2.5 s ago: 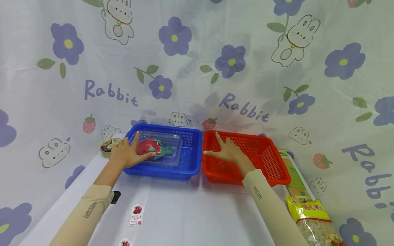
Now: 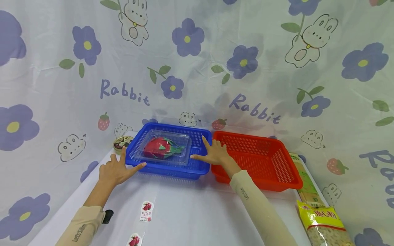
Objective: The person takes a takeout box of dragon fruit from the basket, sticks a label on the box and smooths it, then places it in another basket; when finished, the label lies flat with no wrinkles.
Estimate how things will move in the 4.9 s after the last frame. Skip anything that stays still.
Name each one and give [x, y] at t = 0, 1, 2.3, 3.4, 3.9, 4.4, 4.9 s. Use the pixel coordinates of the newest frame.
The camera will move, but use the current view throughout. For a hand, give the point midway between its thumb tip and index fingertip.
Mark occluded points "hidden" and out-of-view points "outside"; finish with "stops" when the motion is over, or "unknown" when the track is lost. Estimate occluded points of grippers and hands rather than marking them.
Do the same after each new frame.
right hand: [194, 146] [183, 149] [178, 151] [176, 152] [175, 147] [175, 144] [177, 143]

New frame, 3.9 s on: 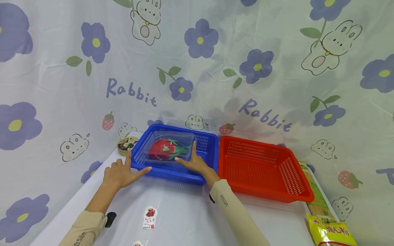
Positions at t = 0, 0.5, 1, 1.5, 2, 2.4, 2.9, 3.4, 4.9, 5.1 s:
clear takeout box of dragon fruit: [168, 148] [168, 147] [168, 147] [168, 147] [169, 147] [169, 147] [170, 147] [172, 146] [180, 147] [181, 148]
left hand: [132, 162] [132, 162] [132, 162] [132, 162] [132, 163] [132, 163] [136, 159] [140, 154] [153, 150] [154, 150]
right hand: [182, 151] [182, 148] [184, 146] [186, 147] [187, 148] [188, 147] [190, 147] [192, 147] [200, 145] [202, 146]

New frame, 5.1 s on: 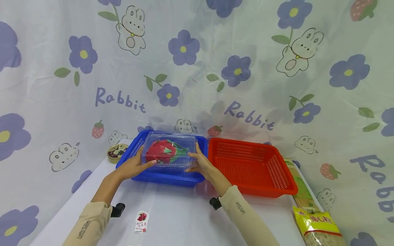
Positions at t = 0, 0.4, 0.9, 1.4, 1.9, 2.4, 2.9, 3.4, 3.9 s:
clear takeout box of dragon fruit: [169, 150] [170, 151] [170, 150] [173, 150] [174, 152] [175, 154] [174, 154] [176, 158] [176, 162]
left hand: [143, 154] [143, 155] [143, 155] [144, 155] [145, 156] [145, 158] [145, 160] [146, 162] [146, 167]
right hand: [189, 148] [190, 148] [191, 148] [194, 148] [195, 150] [196, 152] [197, 153] [199, 156] [200, 160]

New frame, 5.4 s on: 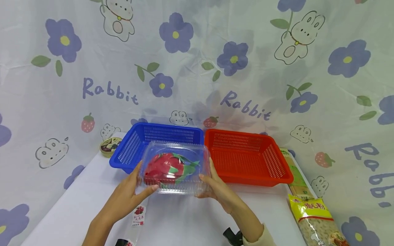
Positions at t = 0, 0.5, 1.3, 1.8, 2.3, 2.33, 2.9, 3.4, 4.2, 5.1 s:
clear takeout box of dragon fruit: [174, 167] [177, 171] [177, 178] [178, 180] [179, 183] [179, 183] [182, 189] [183, 194] [184, 198] [184, 201]
left hand: [143, 175] [146, 178] [146, 184] [147, 187] [147, 189] [147, 189] [148, 198] [149, 202] [150, 207] [151, 211]
right hand: [201, 165] [205, 170] [207, 177] [208, 180] [209, 181] [209, 181] [212, 187] [214, 191] [213, 197] [212, 199]

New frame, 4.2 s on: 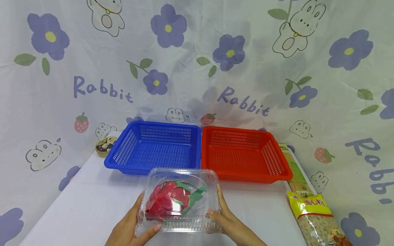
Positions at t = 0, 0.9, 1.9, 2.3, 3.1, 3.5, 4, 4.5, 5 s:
left hand: [146, 209] [147, 213] [149, 213] [151, 212] [152, 212] [153, 212] stops

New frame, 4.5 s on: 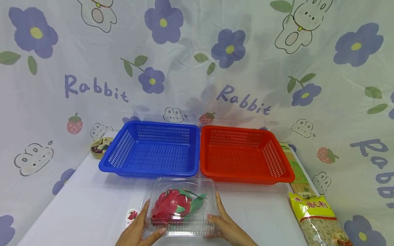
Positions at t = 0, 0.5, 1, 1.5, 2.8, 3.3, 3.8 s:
dragon fruit label sticker: [132, 218] [132, 218] [132, 218] [132, 218] [130, 219] [129, 216] [144, 199]
white label backing strip: hidden hidden hidden [127, 241] [123, 233] [124, 233] [139, 221]
left hand: [151, 217] [152, 219] [152, 220] [120, 217] [127, 228] [123, 227] [141, 213]
right hand: [209, 206] [209, 207] [210, 208] [212, 209] [218, 213] [221, 210] [197, 203]

